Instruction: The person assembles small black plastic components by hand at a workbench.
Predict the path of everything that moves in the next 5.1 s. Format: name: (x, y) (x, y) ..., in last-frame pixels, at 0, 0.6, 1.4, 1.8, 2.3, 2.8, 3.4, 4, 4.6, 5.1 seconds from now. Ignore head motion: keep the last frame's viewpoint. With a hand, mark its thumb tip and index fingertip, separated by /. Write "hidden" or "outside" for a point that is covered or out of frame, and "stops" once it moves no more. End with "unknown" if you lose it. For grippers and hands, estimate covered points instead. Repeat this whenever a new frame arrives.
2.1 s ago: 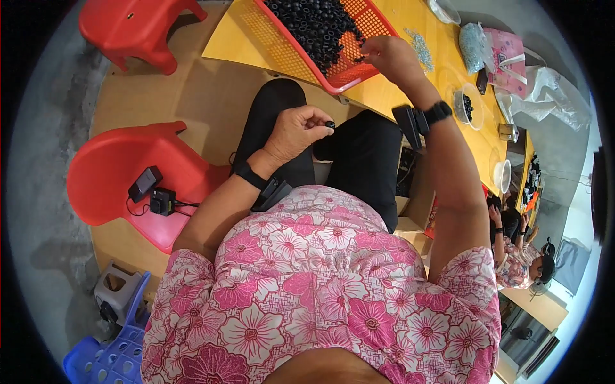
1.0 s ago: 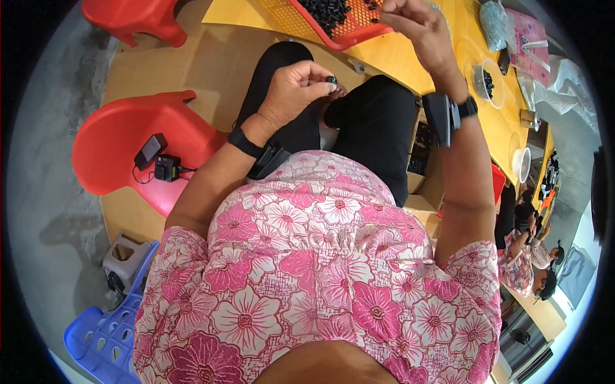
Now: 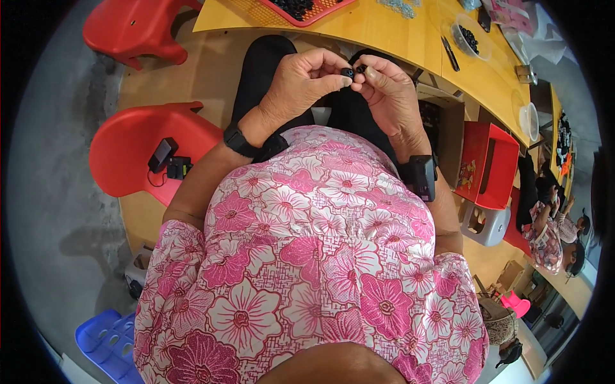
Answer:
black plastic ring cap: (347, 73) (343, 70) (342, 69) (340, 72) (336, 71) (339, 75) (338, 76) (336, 73) (334, 73) (338, 68)
small black plastic insert: (360, 69) (353, 67) (350, 67) (347, 70) hidden hidden (343, 75) (340, 73) hidden hidden
right hand: (372, 69)/(363, 59) (362, 69)/(355, 57) (357, 70)/(352, 58) (354, 73)/(349, 61) (348, 75)/(344, 66) (349, 75)/(342, 66) (352, 72)/(343, 68) (349, 68)/(337, 75) (343, 69)/(334, 83) (340, 72)/(333, 70)

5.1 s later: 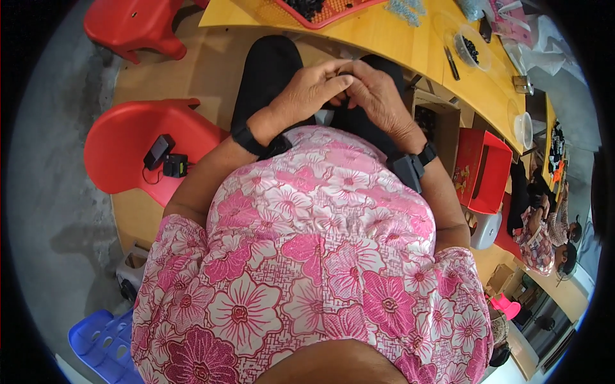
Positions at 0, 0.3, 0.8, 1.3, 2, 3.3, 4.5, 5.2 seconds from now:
black plastic ring cap: (344, 74) (347, 73) (352, 70) (357, 68) (345, 72) stops
left hand: (347, 80)/(351, 67) (341, 82)/(349, 76) (333, 78)/(341, 76) (346, 76)/(351, 60) (343, 78)/(345, 69) (340, 77)/(340, 70) (338, 80)/(338, 67) (341, 83)/(344, 61)
right hand: (347, 78)/(339, 76) (340, 84)/(339, 83) (333, 84)/(338, 86) (367, 66)/(353, 75) (361, 68)/(344, 80) (355, 67)/(347, 65) (352, 70)/(337, 77) (346, 76)/(338, 76)

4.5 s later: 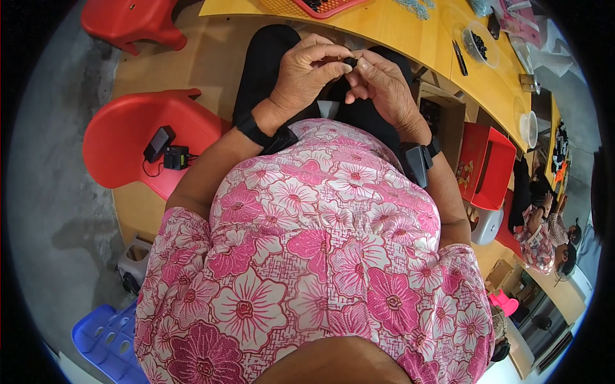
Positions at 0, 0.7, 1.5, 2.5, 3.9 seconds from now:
left hand: (348, 69)/(348, 56) (351, 73)/(354, 50) (357, 75)/(360, 56) (346, 66)/(347, 59) (346, 71)/(348, 72)
right hand: (363, 60)/(346, 67) (356, 66)/(348, 66) (355, 71)/(347, 62) (364, 54)/(345, 69) (359, 66)/(351, 61)

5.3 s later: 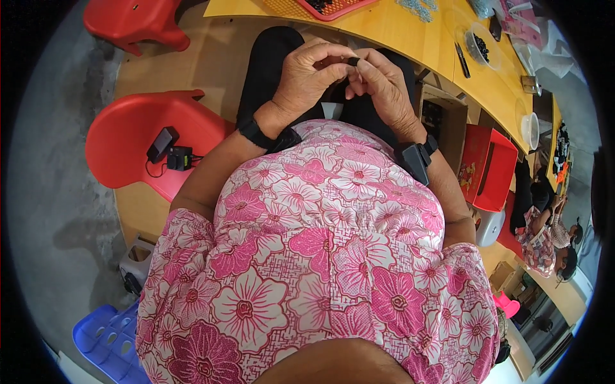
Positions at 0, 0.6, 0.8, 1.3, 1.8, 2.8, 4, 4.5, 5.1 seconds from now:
left hand: (350, 69)/(350, 56) (351, 68)/(357, 57) (352, 69)/(359, 59) (352, 70)/(361, 59) (351, 74)/(355, 60) (364, 83)/(365, 57) (349, 70)/(350, 63) (349, 71)/(349, 64) (356, 76)/(362, 68)
right hand: (363, 61)/(350, 67) (358, 72)/(355, 59) (361, 74)/(355, 61) (367, 70)/(353, 70) (367, 73)/(352, 71) (358, 76)/(352, 66) (368, 58)/(355, 73) (365, 60)/(352, 74) (353, 74)/(345, 72)

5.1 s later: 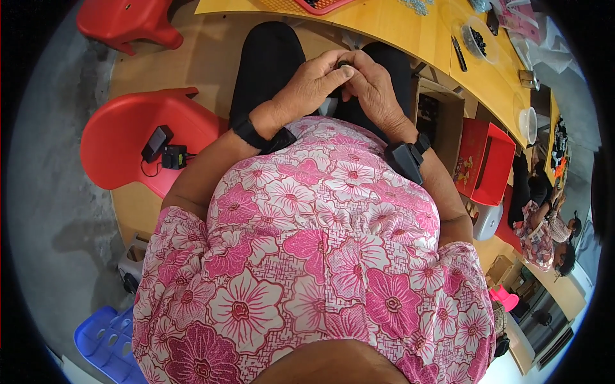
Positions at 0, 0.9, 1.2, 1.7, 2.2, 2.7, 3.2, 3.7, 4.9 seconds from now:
black plastic ring cap: (344, 65) (480, 42) hidden hidden hidden hidden hidden hidden hidden
left hand: (351, 70)/(357, 62) (303, 70)/(308, 60) (306, 62)/(313, 55) (308, 60)/(321, 56) (310, 58)/(324, 56) (311, 61)/(325, 57) (310, 60)/(325, 56) (311, 60)/(325, 57) (321, 44)/(331, 40)
right hand: (348, 68)/(340, 67) (482, 39)/(473, 42) (499, 39)/(492, 44) outside outside outside outside outside outside

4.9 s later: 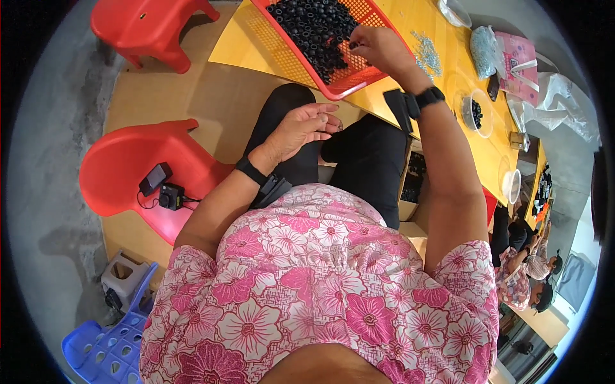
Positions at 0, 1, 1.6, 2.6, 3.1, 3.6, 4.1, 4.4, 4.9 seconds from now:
black plastic ring cap: (353, 45) (357, 136) (339, 144) (330, 145) (333, 144) (336, 135) (344, 121) (351, 129) (351, 145)
tiny metal spring: hidden hidden hidden hidden hidden hidden (368, 111) (359, 130) (355, 141)
left hand: (326, 118)/(336, 111) (351, 137)/(361, 128) (334, 144)/(344, 138) (327, 145)/(332, 140) (329, 145)/(333, 138) (330, 137)/(335, 129) (341, 121)/(351, 115) (345, 129)/(354, 122) (346, 141)/(352, 134)
right hand: (356, 52)/(354, 43) (380, 142)/(373, 135) (423, 100)/(422, 97) (403, 81)/(406, 77) (385, 81)/(389, 78) (387, 81)/(393, 80) (374, 111)/(374, 110) (364, 134)/(360, 138) (359, 140)/(355, 147)

